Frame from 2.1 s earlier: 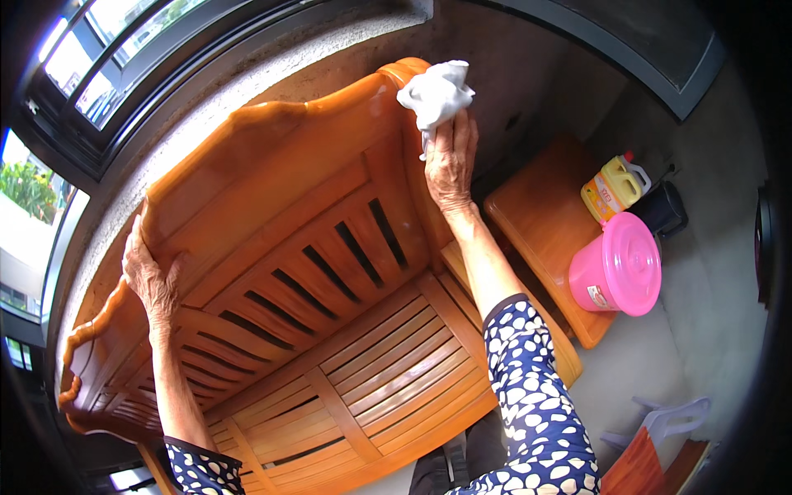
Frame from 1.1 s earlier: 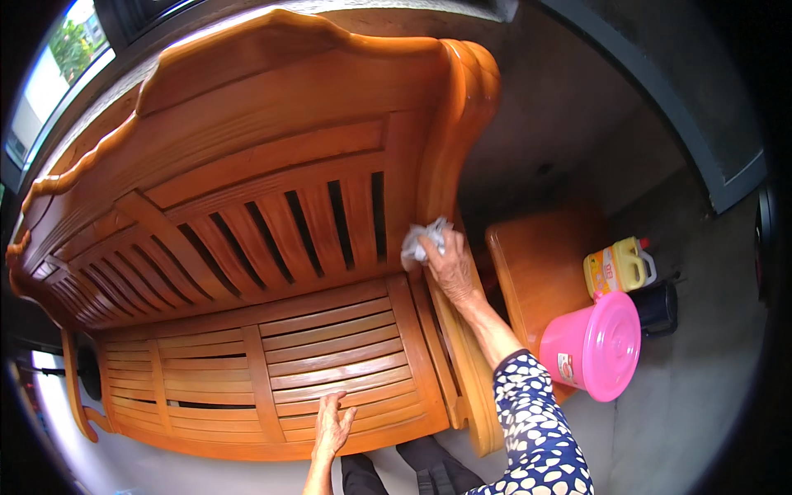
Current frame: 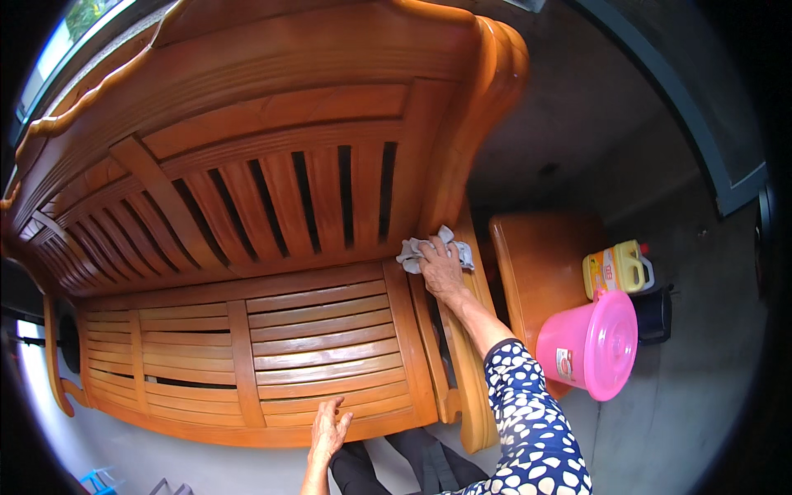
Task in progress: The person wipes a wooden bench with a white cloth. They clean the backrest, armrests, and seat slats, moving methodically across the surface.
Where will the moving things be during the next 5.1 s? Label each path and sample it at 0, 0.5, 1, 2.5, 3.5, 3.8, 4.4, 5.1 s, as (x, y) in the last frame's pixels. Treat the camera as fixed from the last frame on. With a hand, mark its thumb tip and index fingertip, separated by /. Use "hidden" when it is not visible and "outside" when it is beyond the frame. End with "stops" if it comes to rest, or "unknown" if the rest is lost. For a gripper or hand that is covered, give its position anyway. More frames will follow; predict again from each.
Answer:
white cloth: (433, 252) (470, 232) (459, 230) (424, 73) (254, 142) (295, 104) (293, 103) (176, 130)
left hand: (351, 416)/(341, 400) (352, 415)/(343, 400) (377, 410)/(369, 392) (364, 404)/(354, 390) (240, 153)/(243, 134) (299, 108)/(265, 113) (294, 119)/(246, 116) (189, 136)/(159, 145)
right hand: (427, 267)/(424, 259) (466, 200)/(470, 181) (464, 251)/(453, 233) (403, 113)/(418, 72) (300, 136)/(260, 83) outside outside (381, 2)/outside

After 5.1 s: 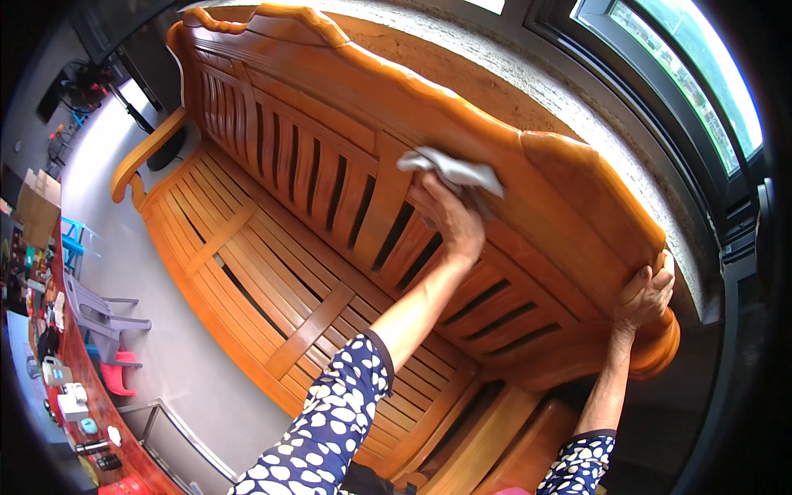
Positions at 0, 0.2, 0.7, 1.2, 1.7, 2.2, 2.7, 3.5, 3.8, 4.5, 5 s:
white cloth: (453, 173) (500, 205) (505, 164) (438, 87) (501, 133) (351, 55) (415, 148) (367, 138) (424, 165) (381, 159) (318, 131)
left hand: (457, 188)/(430, 170) (506, 221)/(481, 199) (513, 162)/(481, 128) (431, 95)/(424, 73) (500, 151)/(480, 126) (353, 69)/(324, 66) (436, 153)/(413, 148) (390, 127)/(368, 138) (448, 174)/(427, 178) (397, 162)/(385, 158) (334, 125)/(329, 127)
right hand: (649, 265)/(666, 251) (647, 265)/(666, 250) (648, 272)/(666, 257) (642, 269)/(661, 254) (645, 274)/(665, 258) (651, 287)/(670, 270) (651, 283)/(670, 267) (652, 280)/(670, 265) (652, 274)/(671, 260) (659, 285)/(679, 269) (663, 293)/(680, 279)

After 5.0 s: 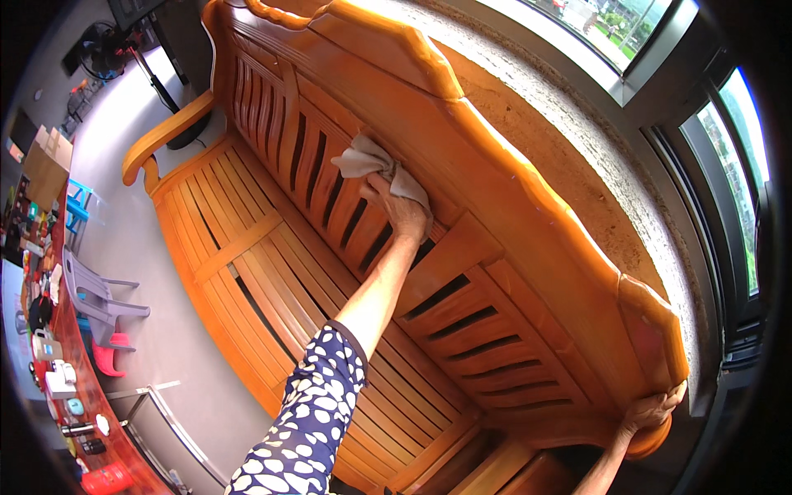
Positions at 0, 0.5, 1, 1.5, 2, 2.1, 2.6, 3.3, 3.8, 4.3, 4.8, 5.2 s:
white cloth: (379, 170) (476, 245) (487, 265) (479, 243) (492, 255) (487, 248) (508, 272) (523, 281) (460, 199) (513, 186) (416, 116) (430, 142)
left hand: (400, 169)/(391, 167) (502, 263)/(475, 247) (506, 281)/(469, 250) (504, 274)/(479, 243) (501, 272)/(485, 242) (496, 265)/(476, 237) (529, 289)/(524, 269) (501, 259)/(524, 255) (450, 208)/(440, 170) (526, 212)/(554, 192) (406, 106)/(399, 79) (422, 138)/(417, 110)
right hand: (667, 396)/(684, 383) (668, 392)/(686, 377) (667, 386)/(685, 372) (665, 391)/(682, 376) (663, 385)/(682, 370) (663, 381)/(682, 366) (661, 374)/(680, 362) (660, 381)/(680, 367) (611, 333)/(636, 316) (581, 245)/(602, 233) (589, 248)/(611, 237) (593, 248)/(612, 238)

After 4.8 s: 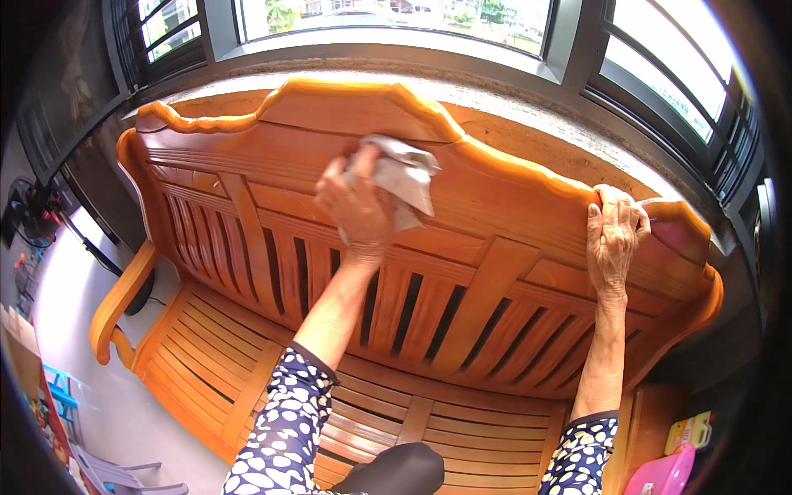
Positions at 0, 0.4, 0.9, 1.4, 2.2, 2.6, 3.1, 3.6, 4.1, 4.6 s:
white cloth: (396, 177) (419, 197) (376, 226) (340, 212) (381, 257) (308, 229) (406, 213) (304, 172) (409, 148) (291, 128)
left hand: (381, 172)/(365, 146) (407, 197)/(394, 171) (385, 219)/(391, 206) (341, 208)/(323, 193) (385, 256)/(390, 239) (303, 220)/(280, 213) (429, 209)/(424, 198) (286, 167)/(277, 162) (428, 149)/(428, 130) (281, 100)/(257, 102)

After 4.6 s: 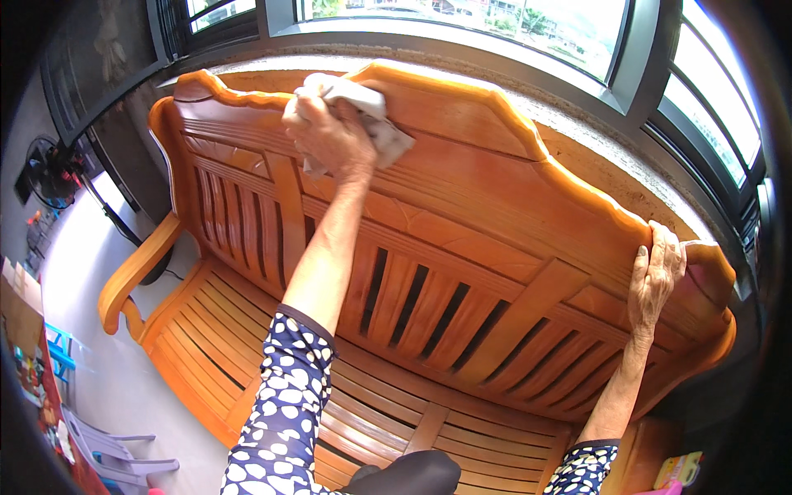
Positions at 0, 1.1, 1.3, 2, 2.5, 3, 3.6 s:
white cloth: (359, 120) (527, 148) (495, 141) (484, 181) (446, 168) (309, 149) (423, 212)
left hand: (352, 90)/(323, 87) (574, 184)/(586, 170) (544, 165)/(544, 149) (499, 183)/(456, 151) (467, 161)/(467, 147) (306, 136)/(273, 134) (426, 209)/(398, 189)

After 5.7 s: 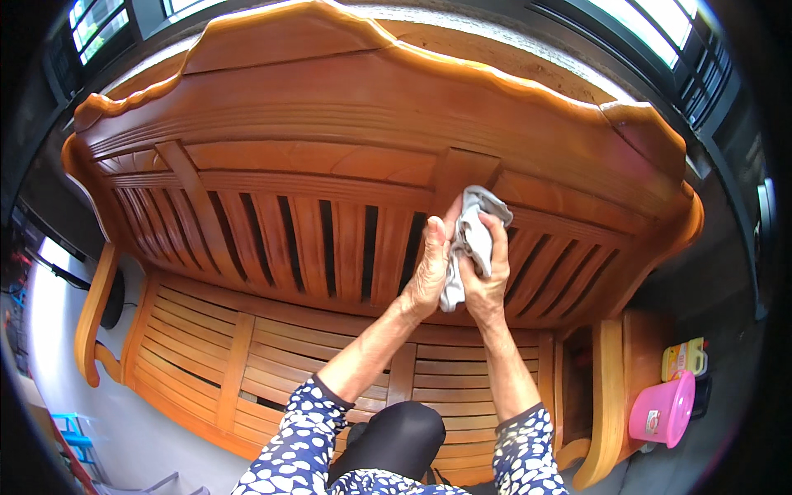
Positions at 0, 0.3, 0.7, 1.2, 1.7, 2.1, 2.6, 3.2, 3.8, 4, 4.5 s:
white cloth: (471, 238) (492, 156) (451, 227) (458, 182) (557, 236) (562, 219) (568, 227) (502, 204) (543, 242) (529, 263) (502, 207)
left hand: (432, 223)/(464, 196) (403, 192)/(358, 152) (410, 188)/(355, 155) (447, 206)/(430, 153) (449, 213)/(413, 154) (448, 210)/(410, 151) (450, 211)/(409, 150) (457, 201)/(417, 150) (447, 201)/(414, 154) (453, 200)/(421, 151) (382, 296)/(361, 267)
right hand: (459, 253)/(483, 217) (484, 171)/(493, 141) (434, 242)/(433, 240) (458, 199)/(462, 194) (551, 242)/(571, 229) (548, 222)/(579, 217) (566, 236)/(591, 217) (481, 215)/(513, 201) (539, 238)/(562, 237) (525, 262)/(541, 258) (493, 212)/(492, 203)

